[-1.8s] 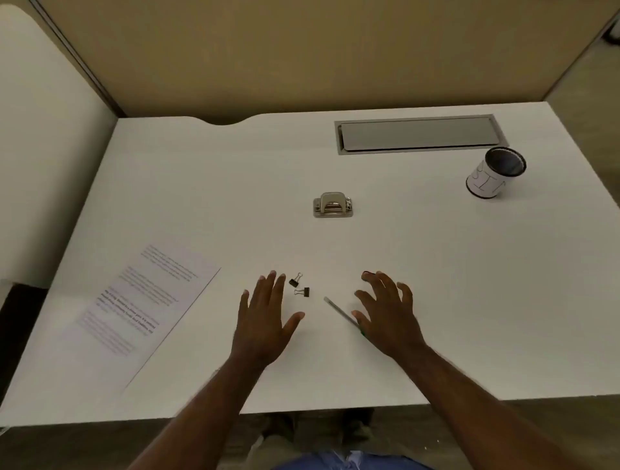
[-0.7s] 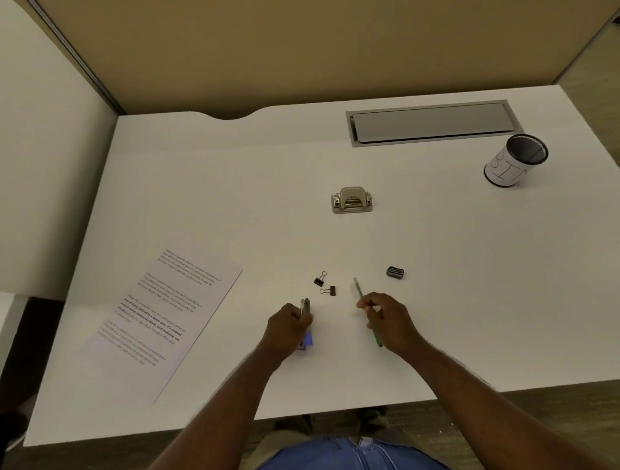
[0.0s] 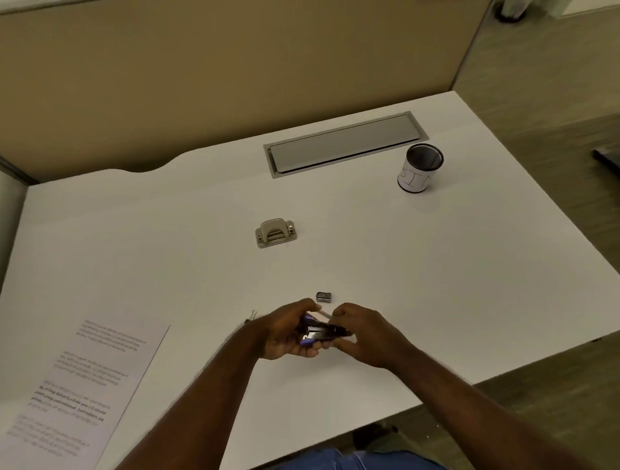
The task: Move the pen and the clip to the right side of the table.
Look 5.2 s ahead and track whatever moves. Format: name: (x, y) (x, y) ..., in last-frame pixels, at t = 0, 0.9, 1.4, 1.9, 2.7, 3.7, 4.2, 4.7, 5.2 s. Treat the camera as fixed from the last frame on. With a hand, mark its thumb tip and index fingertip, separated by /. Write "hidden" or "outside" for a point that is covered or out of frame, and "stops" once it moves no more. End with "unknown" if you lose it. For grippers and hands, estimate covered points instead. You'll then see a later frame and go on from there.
blue and silver stapler: (323, 331) (504, 232) (511, 221) (516, 216) (522, 217) (529, 222) stops
green pen: (326, 315) (526, 226) (528, 216) (536, 221) (550, 230) (544, 226) stops
black binder clip: (265, 327) (265, 327) (265, 327) (265, 327) (265, 327) (265, 327) (264, 324) (268, 314) (288, 352)
small black sharpener: (324, 297) (324, 297) (324, 297) (324, 297) (324, 297) hidden hidden hidden (371, 299)
left hand: (323, 307)/(330, 332) (404, 289)/(383, 248) (394, 287)/(368, 248) (392, 288)/(370, 248) (386, 281)/(366, 247) (246, 335)/(253, 312) (261, 329)/(262, 323) (260, 322)/(261, 316) (246, 316)/(255, 307)
right hand: (329, 340)/(328, 326) (521, 237)/(525, 243) (530, 227)/(535, 221) (526, 216)/(532, 221) (506, 225)/(522, 213) (301, 318)/(300, 311) (312, 316)/(304, 314) (327, 314)/(320, 310) (369, 300)/(362, 295)

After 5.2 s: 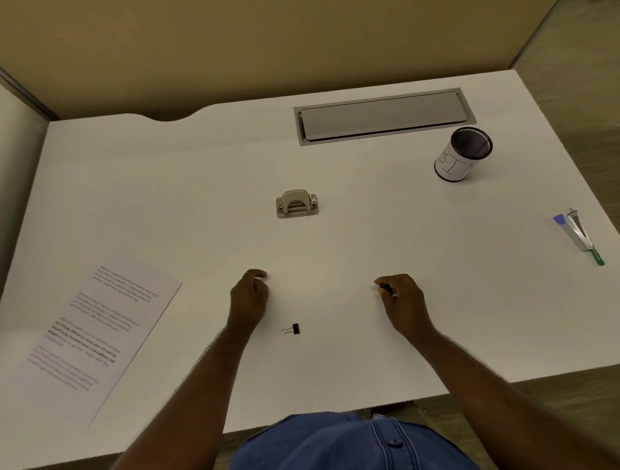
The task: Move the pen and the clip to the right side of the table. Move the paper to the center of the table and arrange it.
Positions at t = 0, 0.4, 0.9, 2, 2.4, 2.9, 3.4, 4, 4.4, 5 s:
black binder clip: hidden hidden hidden (512, 261) (573, 238) (614, 232) (595, 233) (595, 233) (595, 233) hidden
black binder clip: (294, 329) (294, 329) (358, 302) (516, 268) (573, 246) (613, 242) (603, 245) (603, 245) (603, 245) hidden
small black sharpener: (386, 288) (409, 280) (460, 284) (589, 220) (590, 220) (590, 220) (590, 220) (590, 220) (590, 220) hidden
left hand: (257, 287)/(266, 280) (306, 338)/(297, 322) (367, 304)/(365, 301) (524, 248)/(534, 256) (590, 219)/(600, 232) (576, 221)/(557, 219) (525, 235)/(511, 237) (440, 276)/(442, 278) (354, 318)/(340, 295) (252, 338)/(217, 310)
right hand: (384, 289)/(377, 282) (411, 283)/(402, 277) (467, 290)/(460, 271) (596, 221)/(597, 222) (589, 219)/(564, 229) outside outside/(612, 235) outside (457, 281)/(452, 277) (304, 308)/(290, 285)

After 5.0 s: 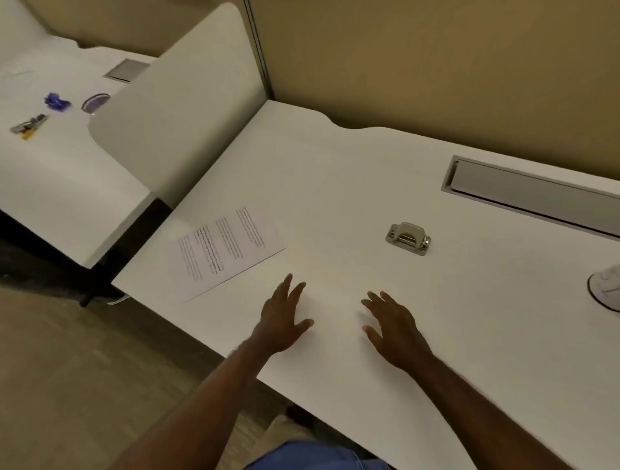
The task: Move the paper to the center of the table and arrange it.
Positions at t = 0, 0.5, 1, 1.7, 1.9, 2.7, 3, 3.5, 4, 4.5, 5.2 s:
printed paper sheets: (219, 248) (218, 237) (225, 236) (229, 237) (230, 238) (307, 268) (347, 284) (367, 292) (390, 285) (394, 279) (394, 275)
left hand: (312, 319)/(300, 280) (223, 264)/(206, 238) (239, 266)/(221, 238) (241, 267)/(225, 238) (240, 267)/(225, 237) (262, 257)/(254, 264) (297, 267)/(290, 275) (316, 270)/(308, 278) (340, 259)/(334, 270) (344, 252)/(339, 264) (344, 248)/(341, 257)
right hand: (365, 324)/(364, 298) (261, 256)/(276, 230) (243, 250)/(280, 220) (261, 235)/(284, 237) (279, 237)/(284, 244) (367, 292)/(367, 306) (404, 318)/(400, 335) (427, 329)/(420, 342) (447, 329)/(440, 340) (450, 322)/(442, 337) (452, 314)/(443, 322)

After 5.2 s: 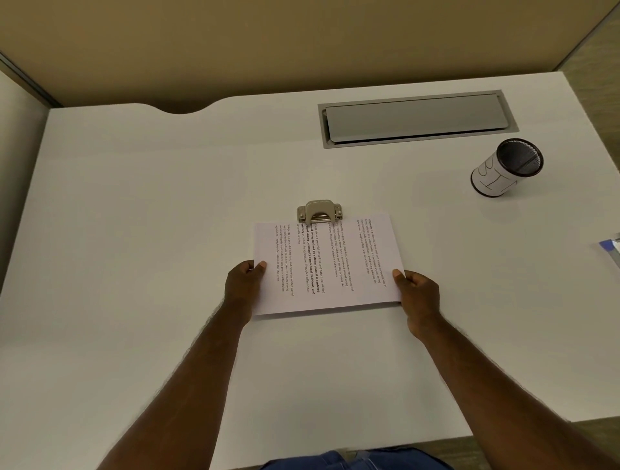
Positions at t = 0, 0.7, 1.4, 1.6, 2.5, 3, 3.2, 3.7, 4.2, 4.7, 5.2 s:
printed paper sheets: (327, 264) (325, 259) (326, 257) (325, 256) (317, 256) (318, 257) (313, 258) (323, 256) (326, 257) (327, 259) (326, 264)
left hand: (262, 263)/(264, 274) (261, 258)/(262, 272) (259, 258)/(236, 251) (293, 270)/(267, 245) (304, 270)/(283, 239) (305, 270)/(283, 239) (304, 269)/(282, 238) (304, 270)/(283, 238) (304, 271)/(283, 238) (303, 270)/(283, 239) (275, 291)/(243, 266)
right hand: (395, 272)/(391, 283) (392, 267)/(390, 281) (402, 263)/(409, 279) (388, 254)/(394, 269) (291, 181)/(303, 161) (286, 175)/(302, 162) (343, 186)/(359, 181) (349, 271)/(398, 270) (367, 258)/(389, 269) (387, 273)/(390, 281) (392, 285)/(388, 286)

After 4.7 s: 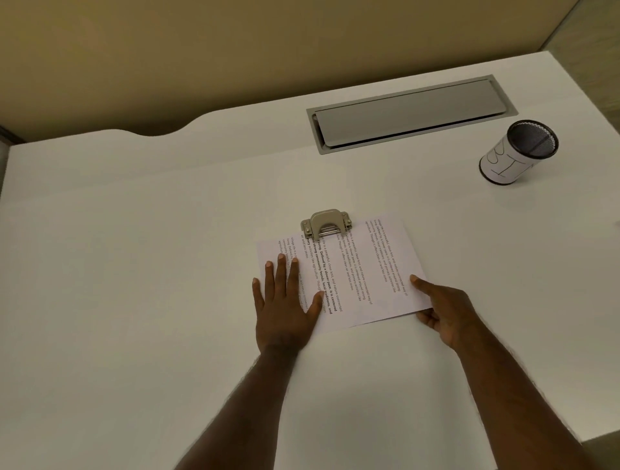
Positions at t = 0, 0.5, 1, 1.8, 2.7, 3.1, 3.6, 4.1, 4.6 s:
printed paper sheets: (342, 274) (342, 279) (364, 310) (367, 274) (375, 267) (367, 272) (363, 282) (354, 284) (351, 277)
left hand: (318, 291)/(290, 258) (289, 320)/(249, 295) (269, 331)/(244, 313) (317, 338)/(314, 321) (322, 290)/(332, 288) (317, 329)/(317, 316) (317, 346)/(317, 334) (322, 352)/(322, 345) (304, 341)/(303, 331)
right hand: (411, 282)/(415, 290) (418, 294)/(413, 295) (447, 319)/(441, 323) (442, 281)/(422, 285) (435, 281)/(421, 272) (454, 294)/(430, 291) (448, 309)/(448, 318) (430, 315)/(428, 322) (441, 294)/(436, 302)

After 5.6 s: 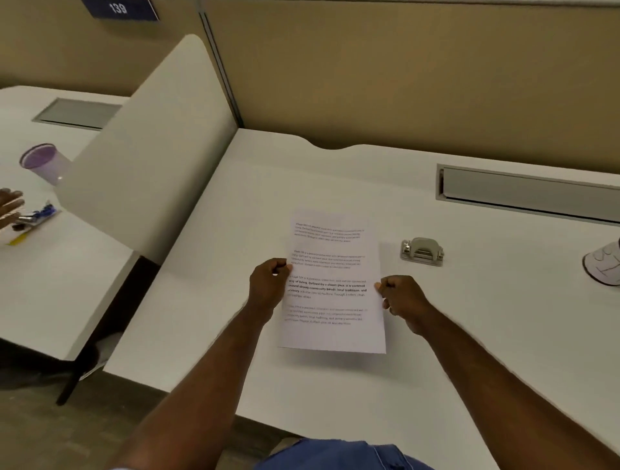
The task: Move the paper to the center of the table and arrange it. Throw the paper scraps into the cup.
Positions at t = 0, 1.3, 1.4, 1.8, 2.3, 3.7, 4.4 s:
printed paper sheets: (332, 281) (237, 280) stops
left hand: (285, 266)/(288, 267) (266, 295)/(264, 279) (294, 314)/(294, 295) (374, 366)/(360, 322) (395, 368)/(374, 325) stops
right hand: (372, 287)/(376, 297) (360, 323)/(356, 319) (403, 337)/(400, 329) (435, 373)/(463, 349) (430, 333)/(439, 311) (437, 336)/(420, 326) (440, 352)/(429, 340)

